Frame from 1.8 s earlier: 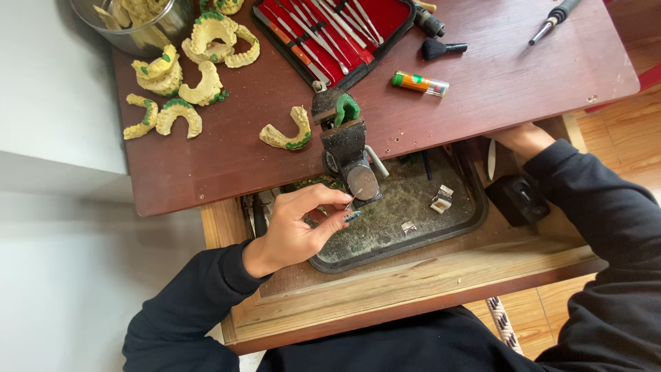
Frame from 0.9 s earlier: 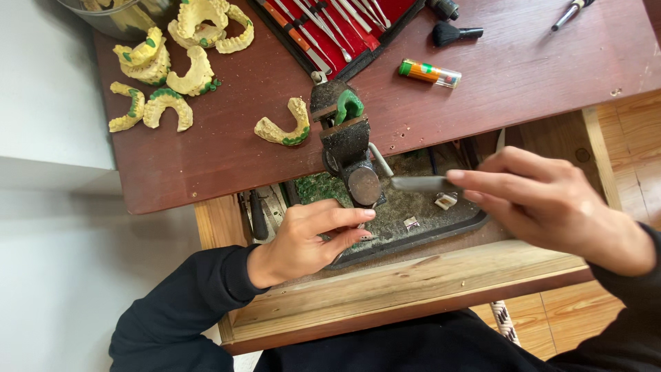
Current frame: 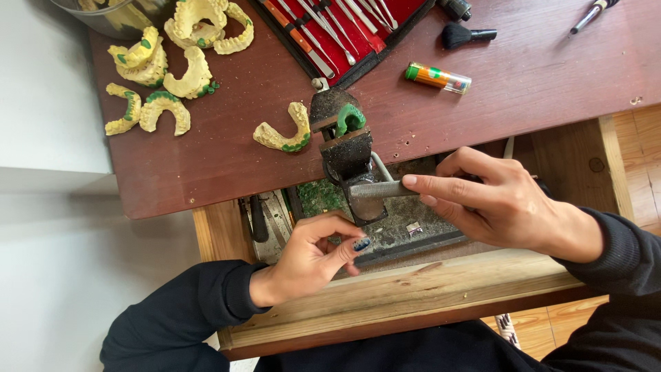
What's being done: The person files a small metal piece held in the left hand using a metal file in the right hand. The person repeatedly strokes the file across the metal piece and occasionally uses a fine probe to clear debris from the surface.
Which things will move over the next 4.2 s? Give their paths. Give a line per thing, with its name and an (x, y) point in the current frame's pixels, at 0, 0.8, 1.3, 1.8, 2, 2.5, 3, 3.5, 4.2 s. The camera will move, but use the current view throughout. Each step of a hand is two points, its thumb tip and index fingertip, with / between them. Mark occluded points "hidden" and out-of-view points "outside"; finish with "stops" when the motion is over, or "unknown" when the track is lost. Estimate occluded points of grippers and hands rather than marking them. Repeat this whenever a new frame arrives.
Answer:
metal file with black grip: (434, 185) (421, 194) (431, 206) (427, 209) (410, 209) (419, 194) (415, 210) (414, 206) (443, 201)
thin metal rod: (346, 251) (343, 240) (341, 241) (332, 246) (330, 247) (332, 246) (330, 248) (332, 247) (338, 252)
left hand: (361, 245)/(365, 240) (351, 230)/(368, 242) (349, 232)/(354, 238) (347, 232)/(356, 241) (345, 233)/(354, 244) (347, 231)/(356, 245) (346, 231)/(357, 243) (346, 232)/(356, 245) (353, 236)/(360, 252)
right hand: (430, 197)/(411, 178) (421, 207)/(395, 190) (429, 218)/(400, 199) (424, 224)/(395, 206) (408, 223)/(379, 208) (419, 204)/(392, 189) (415, 222)/(384, 206) (409, 220)/(381, 202) (437, 207)/(415, 191)

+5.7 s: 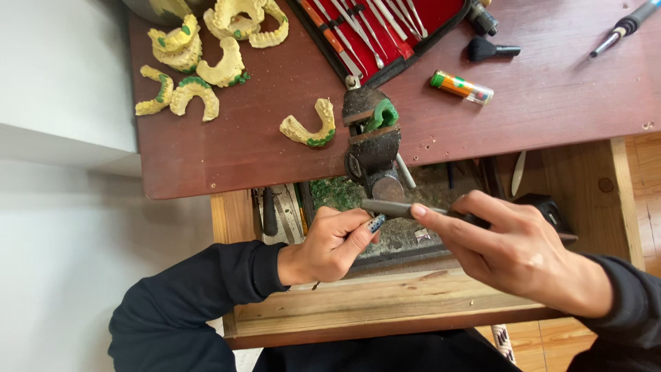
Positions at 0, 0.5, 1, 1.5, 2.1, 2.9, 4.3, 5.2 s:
metal file with black grip: (451, 217) (428, 209) (462, 195) (461, 195) (452, 206) (446, 211) (461, 198) (450, 202)
thin metal rod: (352, 242) (353, 242) (353, 239) (356, 238) (359, 237) (353, 234) (383, 246) (388, 250)
left hand: (371, 228)/(375, 242) (370, 227)/(375, 242) (375, 226)/(374, 239) (381, 229)/(373, 240) (384, 232)/(376, 246) (362, 242)/(362, 219) (386, 234)/(407, 224) (390, 234)/(407, 221)
right hand: (446, 227)/(420, 209) (421, 220)/(396, 200) (449, 201)/(432, 184) (450, 202)/(433, 187) (445, 216)/(425, 200) (438, 223)/(414, 204) (448, 209)/(428, 193) (437, 215)/(410, 200)

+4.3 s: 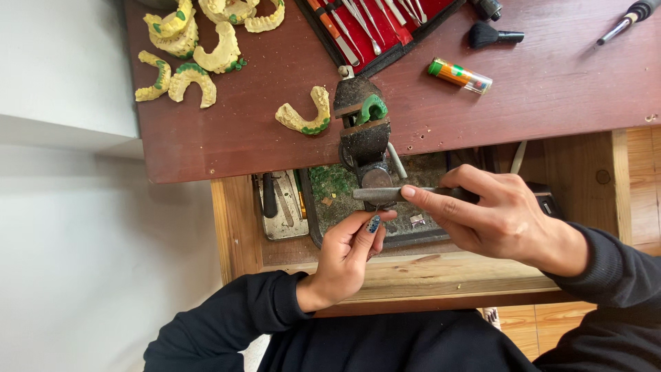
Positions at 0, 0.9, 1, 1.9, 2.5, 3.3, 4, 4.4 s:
right hand: (431, 204)/(411, 189) (419, 209)/(393, 195) (432, 209)/(402, 193) (432, 212)/(401, 195) (438, 201)/(406, 192) (436, 205)/(403, 196) stops

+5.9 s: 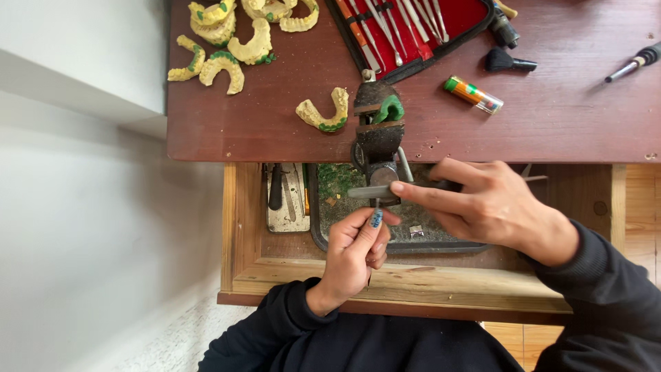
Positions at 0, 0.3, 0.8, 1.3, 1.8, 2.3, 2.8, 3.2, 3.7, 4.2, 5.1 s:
metal file with black grip: (436, 187) (453, 173) (439, 184) (458, 184) (470, 171) (435, 195) (430, 197) (420, 191) (436, 204) (441, 215) (447, 212)
left hand: (379, 219)/(398, 222) (379, 219)/(398, 223) (379, 220)/(396, 224) (379, 218)/(396, 223) (378, 215)/(399, 213) (376, 215)/(394, 213) (379, 215)/(396, 208) (380, 216)/(396, 209) (383, 216)/(396, 206) (385, 218)/(396, 221) (386, 216)/(400, 206)
right hand: (428, 198)/(397, 184) (441, 181)/(417, 170) (433, 194)/(399, 187) (454, 200)/(420, 184) (459, 176)/(439, 166) (424, 205)/(400, 187) (422, 207)/(392, 187) (410, 202)/(383, 180) (429, 212)/(399, 193) (435, 224)/(401, 202) (442, 220)/(407, 199)

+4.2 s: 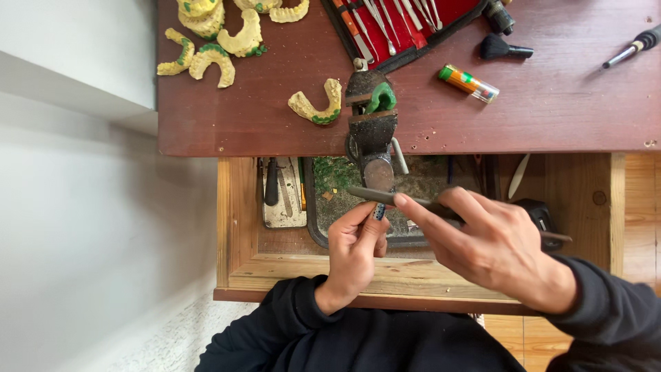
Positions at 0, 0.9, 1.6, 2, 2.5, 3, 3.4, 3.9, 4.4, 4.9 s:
metal file with black grip: (440, 211) (446, 207) (455, 189) (426, 196) (416, 189) (418, 191) (444, 211) (447, 211) (453, 214) (460, 212)
left hand: (382, 215)/(394, 218) (383, 213)/(398, 202) (381, 212)/(396, 202) (381, 213)/(395, 204) (382, 215)/(394, 208) (383, 216)/(396, 208) stops
right hand: (434, 220)/(399, 199) (441, 216)/(404, 195) (448, 190)/(417, 174) (416, 203)/(390, 185) (412, 204)/(377, 178) (411, 200)/(378, 178) (445, 219)/(403, 199) (444, 218)/(403, 197) (456, 224)/(411, 201) (461, 220)/(418, 201)

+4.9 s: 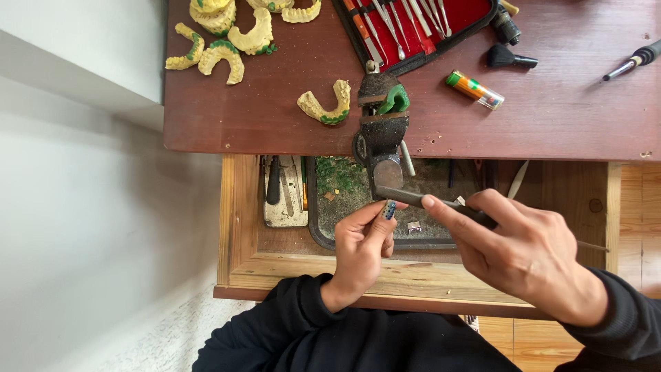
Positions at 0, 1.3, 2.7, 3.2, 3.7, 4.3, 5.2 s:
metal file with black grip: (470, 213) (479, 210) (456, 178) (449, 189) (453, 194) (457, 198) (465, 182)
right hand: (469, 221)/(429, 201) (472, 210)/(440, 196) (442, 181)/(421, 169) (434, 192)/(411, 179) (439, 202)/(413, 187) (442, 206)/(418, 190) (448, 183)/(430, 168)

